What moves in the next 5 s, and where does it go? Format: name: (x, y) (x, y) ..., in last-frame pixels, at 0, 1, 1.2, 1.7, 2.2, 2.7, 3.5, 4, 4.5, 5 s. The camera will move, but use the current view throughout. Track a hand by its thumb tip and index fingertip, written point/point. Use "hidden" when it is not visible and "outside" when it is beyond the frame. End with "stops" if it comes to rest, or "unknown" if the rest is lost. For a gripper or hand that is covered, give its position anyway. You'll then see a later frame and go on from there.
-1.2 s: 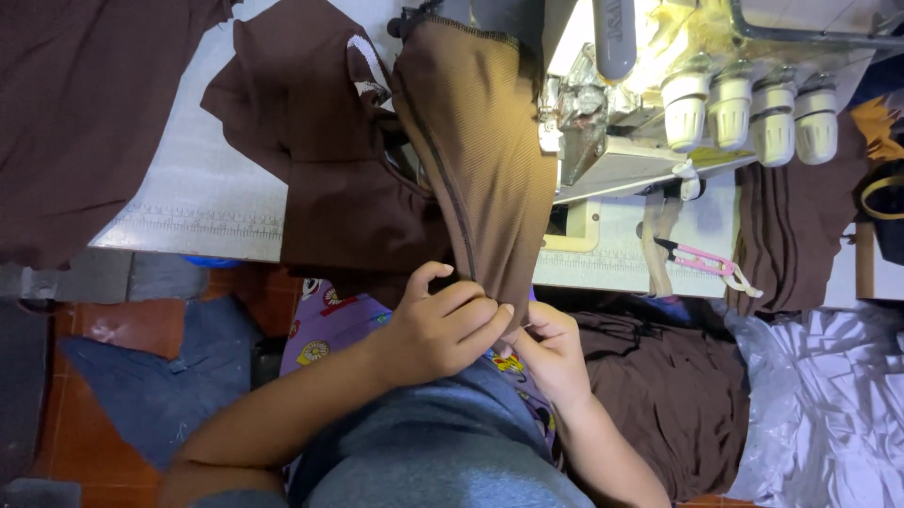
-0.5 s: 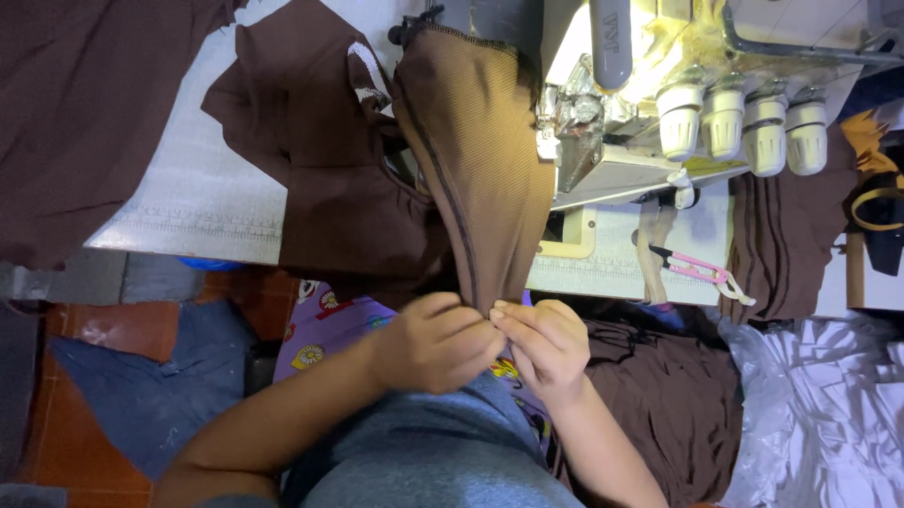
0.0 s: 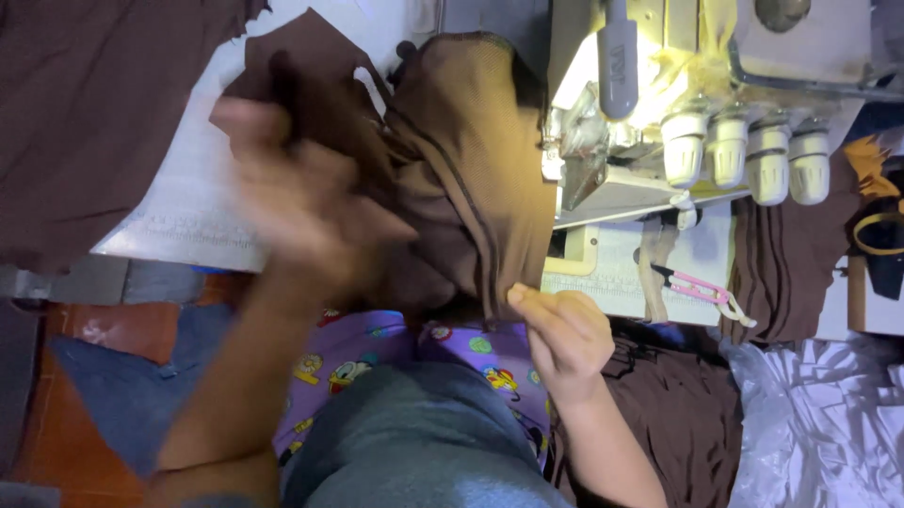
brown garment with white print: (424, 190) (364, 172) (374, 228) (368, 220) (507, 396) (441, 244) (424, 217) stops
small brown fabric piece: (805, 261) (805, 261) (805, 261) (805, 261) (805, 261) (805, 261) (818, 228) (629, 344) (565, 364) (471, 224)
left hand: (379, 217)/(325, 160) (470, 250)/(482, 255) (454, 339)/(467, 332) (386, 371)/(387, 365) (297, 331)/(315, 320) (497, 60)/(481, 74) (393, 141)/(395, 135) (632, 314)/(635, 320) (563, 390)/(581, 339) (499, 131)/(495, 94)
right hand: (522, 306)/(512, 297) (509, 263)/(527, 228) (562, 260)/(540, 242) (327, 354)/(305, 322) outside (546, 370)/(562, 384) (804, 267)/(802, 268) (579, 418)/(574, 405) (550, 404)/(568, 406) (486, 283)/(486, 284)

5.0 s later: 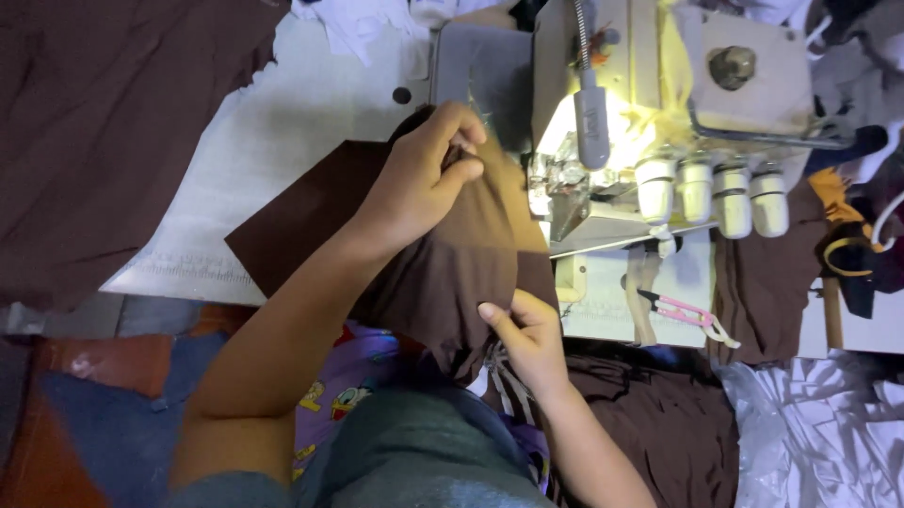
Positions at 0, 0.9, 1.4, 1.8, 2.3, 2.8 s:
brown garment with white print: (339, 212) (339, 212) (383, 224) (389, 224) (406, 266) (370, 224)
small brown fabric piece: (463, 254) (470, 268) (497, 261) (508, 251) (487, 254) (465, 253)
left hand: (487, 169)/(482, 137) (500, 178)/(485, 174) (513, 291)/(520, 223) (520, 273)/(525, 202) (417, 234)/(429, 158) unknown
right hand: (479, 308)/(479, 309) (489, 309)/(507, 297) (526, 339)/(545, 366) (531, 321)/(540, 346) (534, 358)/(537, 364) (455, 382)/(456, 370)

